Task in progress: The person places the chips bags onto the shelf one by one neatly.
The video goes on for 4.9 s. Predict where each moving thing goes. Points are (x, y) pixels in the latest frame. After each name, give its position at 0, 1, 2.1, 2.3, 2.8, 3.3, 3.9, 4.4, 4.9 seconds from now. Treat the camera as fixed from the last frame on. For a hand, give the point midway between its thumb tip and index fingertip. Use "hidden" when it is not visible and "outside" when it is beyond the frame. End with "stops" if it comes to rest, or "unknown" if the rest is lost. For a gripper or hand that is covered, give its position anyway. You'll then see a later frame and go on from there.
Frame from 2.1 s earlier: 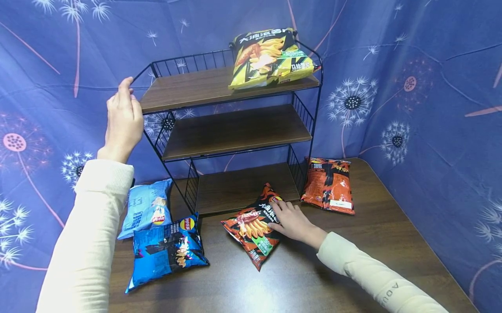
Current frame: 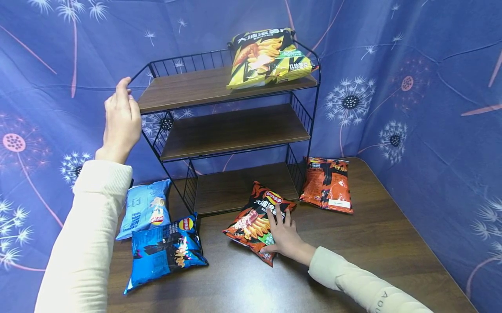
red and black chips bag: (259, 223) (265, 224) (265, 227) (265, 227) (264, 229) (263, 229) (260, 226) (255, 221) (249, 208)
right hand: (268, 230) (277, 230) (279, 215) (278, 215) (274, 215) (274, 216) (271, 214) (268, 211) (264, 203)

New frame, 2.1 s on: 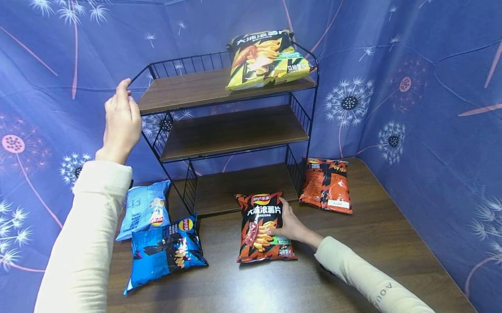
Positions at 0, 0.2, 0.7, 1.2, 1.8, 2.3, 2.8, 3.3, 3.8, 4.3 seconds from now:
red and black chips bag: (264, 227) (264, 228) (264, 229) (262, 230) (260, 226) (255, 221) (248, 208) (240, 198) (228, 175) (216, 143)
right hand: (278, 215) (277, 215) (274, 216) (273, 216) (270, 214) (267, 211) (263, 203) (256, 195) (247, 173) (235, 140)

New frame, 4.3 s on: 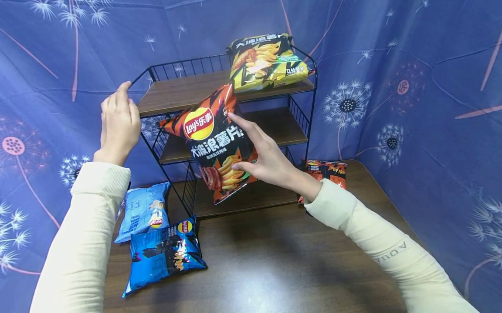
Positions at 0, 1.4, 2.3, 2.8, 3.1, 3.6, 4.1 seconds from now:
red and black chips bag: (215, 145) (184, 74) (181, 77) (181, 80) (180, 80) (179, 78) (181, 74)
right hand: (234, 142) (194, 49) (196, 48) (193, 65) (190, 71) (190, 83) (187, 83)

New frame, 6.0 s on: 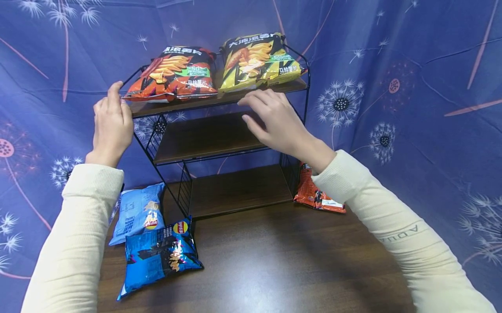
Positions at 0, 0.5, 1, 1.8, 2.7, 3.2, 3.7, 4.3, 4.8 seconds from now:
red and black chips bag: (317, 192) (317, 192) (317, 192) (318, 184) (319, 182) (319, 182) (324, 184) stops
right hand: (245, 110) (270, 145) (295, 171) (313, 173) (309, 178) (308, 181) (308, 184) (313, 185) (315, 182)

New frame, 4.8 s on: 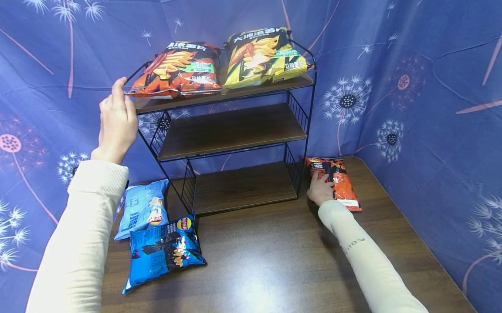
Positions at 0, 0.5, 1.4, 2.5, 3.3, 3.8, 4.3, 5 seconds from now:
red and black chips bag: (332, 183) (331, 180) (326, 176) (320, 171) (331, 173) (338, 179) (337, 184) (336, 186)
right hand: (320, 181) (321, 175) (326, 167) (334, 158) (348, 161) (354, 169) (357, 179) (352, 182)

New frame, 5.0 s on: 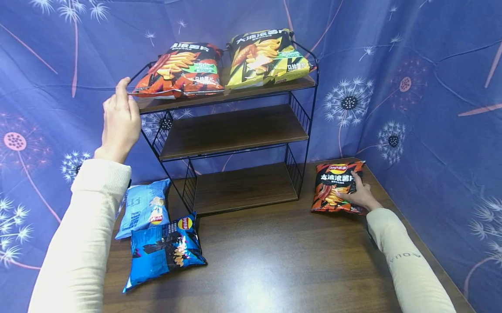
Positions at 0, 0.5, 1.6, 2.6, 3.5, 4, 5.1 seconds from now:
red and black chips bag: (337, 187) (337, 187) (337, 188) (337, 188) (338, 185) (342, 183) (352, 172)
right hand: (353, 183) (353, 183) (352, 182) (352, 182) (353, 178) (356, 176) (373, 167)

